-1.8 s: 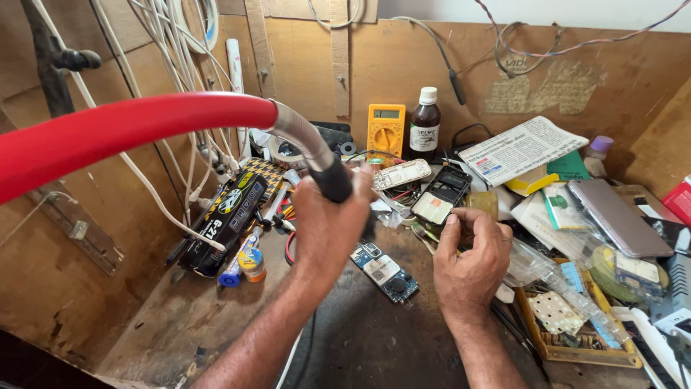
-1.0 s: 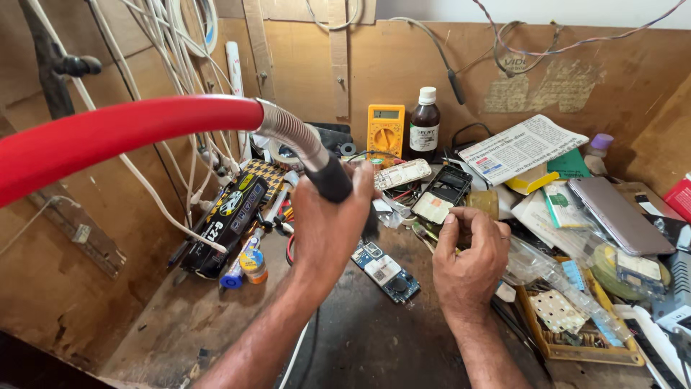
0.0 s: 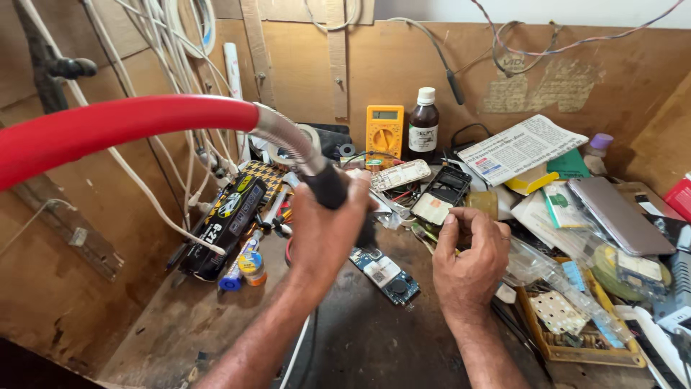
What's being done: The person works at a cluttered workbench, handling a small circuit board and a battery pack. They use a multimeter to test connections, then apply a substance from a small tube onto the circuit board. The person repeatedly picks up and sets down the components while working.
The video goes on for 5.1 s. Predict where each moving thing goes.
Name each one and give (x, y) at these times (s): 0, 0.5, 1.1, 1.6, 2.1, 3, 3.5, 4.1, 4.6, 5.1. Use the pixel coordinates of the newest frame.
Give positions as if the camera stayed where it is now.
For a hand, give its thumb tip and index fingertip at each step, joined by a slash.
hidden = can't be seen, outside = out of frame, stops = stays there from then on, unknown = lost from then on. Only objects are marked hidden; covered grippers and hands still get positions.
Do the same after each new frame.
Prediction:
hot air gun with black handle and red hose: (331, 191) (322, 189) (328, 236) (366, 258) (392, 250) (89, 363) outside outside hidden hidden
left hand: (367, 173)/(370, 196) (355, 171)/(361, 192) (369, 198)/(367, 214) (389, 260)/(378, 207) (383, 320)/(353, 255) outside/(116, 376) outside outside outside unknown
right hand: (450, 218)/(454, 216) (451, 219)/(454, 217) (455, 228)/(461, 224) (421, 242)/(398, 274) (398, 232)/(396, 244) (300, 303)/(302, 286) (375, 233)/(382, 226) (396, 260)/(401, 252) (397, 270)/(404, 263) (404, 248)/(409, 245)

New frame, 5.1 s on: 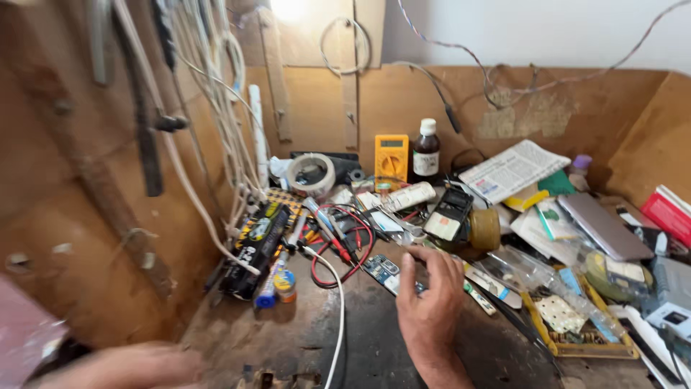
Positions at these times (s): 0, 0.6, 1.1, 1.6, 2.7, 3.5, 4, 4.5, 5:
small blue circuit board: (389, 276) (398, 285) (373, 270) (370, 274) (367, 275) (368, 278) (372, 269) stops
red multimeter probe: (335, 242) (335, 242) (335, 242) (335, 242) (335, 242) (331, 239) (329, 237) (324, 245) (320, 241)
black multimeter probe: hidden hidden hidden hidden hidden hidden (341, 238) (338, 242) (373, 235)
right hand: (407, 256)/(412, 253) (427, 271)/(431, 271) (428, 269)/(433, 271) (392, 289)/(380, 265) (385, 296)/(372, 268) (368, 313)/(377, 265) (379, 292)/(379, 270) (379, 277)/(381, 254) (367, 253)/(369, 246)

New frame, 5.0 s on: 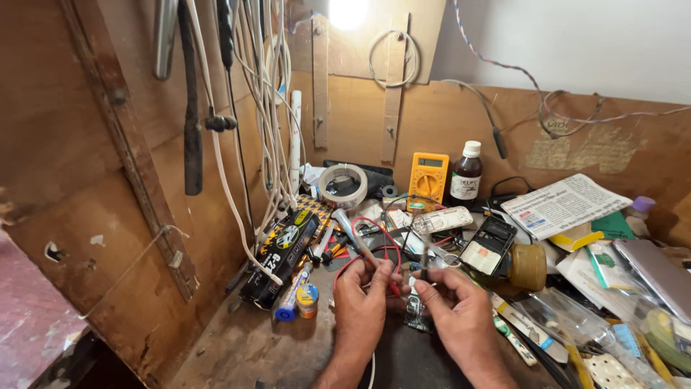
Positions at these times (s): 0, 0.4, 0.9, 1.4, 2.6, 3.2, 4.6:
black multimeter probe: (424, 265) (449, 276) (445, 273) (455, 276) (451, 283) stops
left hand: (386, 265)/(392, 267) (384, 265)/(383, 260) (393, 271)/(392, 267) (396, 276)/(391, 269) stops
right hand: (416, 282)/(418, 275) (425, 290)/(425, 282) (420, 290)/(423, 281) (430, 289)/(433, 282) (427, 293)/(429, 289) stops

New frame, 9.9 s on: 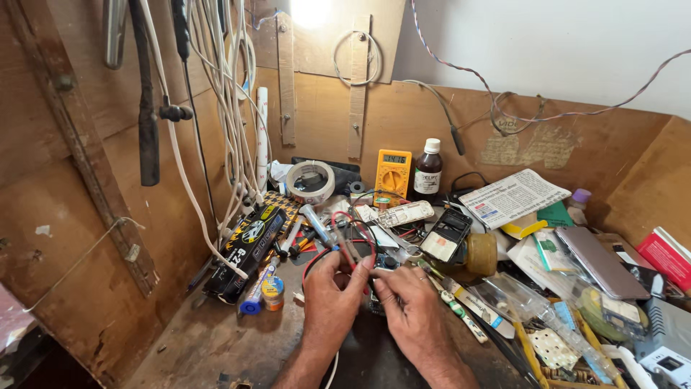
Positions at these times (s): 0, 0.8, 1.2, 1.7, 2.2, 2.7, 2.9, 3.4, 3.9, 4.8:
black multimeter probe: (380, 274) (380, 260) (379, 253) stops
black phone housing with white label: (447, 234) (447, 234) (451, 235) (439, 233) (439, 244) (416, 230) (430, 234) (447, 232) stops
flat black phone battery: hidden hidden hidden hidden hidden (463, 253) (493, 258) (468, 256) (420, 265) (417, 271)
left hand: (367, 262)/(364, 266) (366, 260)/(360, 245) (450, 244)/(430, 248) (433, 247)/(418, 249) (421, 262)/(422, 260) (407, 253)/(406, 250) (423, 247)/(415, 245) (419, 243)/(403, 248) (411, 303)/(375, 260) (373, 265)/(375, 263)
right hand: (377, 281)/(376, 272) (472, 267)/(478, 265) (466, 268)/(474, 264) (463, 265)/(473, 264) (463, 257)/(450, 263) (476, 264)/(465, 264) (504, 267)/(494, 267) (486, 260)/(473, 260) (441, 258)/(425, 256) (420, 263)/(412, 253)

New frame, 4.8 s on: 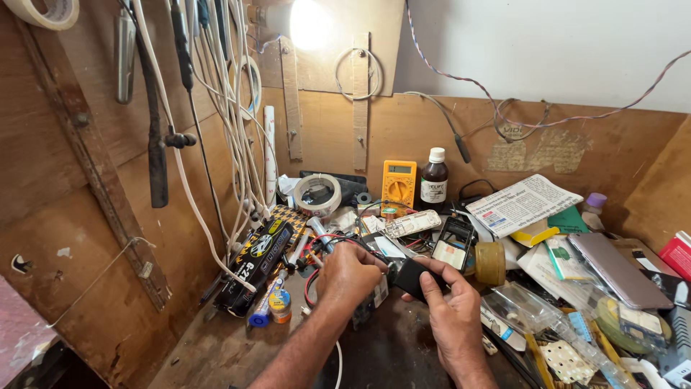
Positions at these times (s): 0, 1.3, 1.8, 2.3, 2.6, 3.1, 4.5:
small blue circuit board: (370, 297) (343, 215) (326, 253) (299, 255) (294, 252) (278, 252) (279, 268)
flat black phone battery: (419, 280) (403, 293) (404, 282) (410, 273) (399, 266) (366, 263) (360, 265)
left hand: (375, 275)/(378, 273) (343, 205)/(353, 206) (334, 241)/(362, 239) (339, 243)/(364, 240) (340, 242)/(363, 238) (344, 243)/(362, 235) (348, 247)/(367, 237)
right hand: (421, 272)/(414, 262) (395, 291)/(400, 282) (410, 278)/(421, 260) (426, 271)/(418, 265) (415, 263)/(408, 256) (378, 250)/(374, 238) (354, 291)/(360, 245)

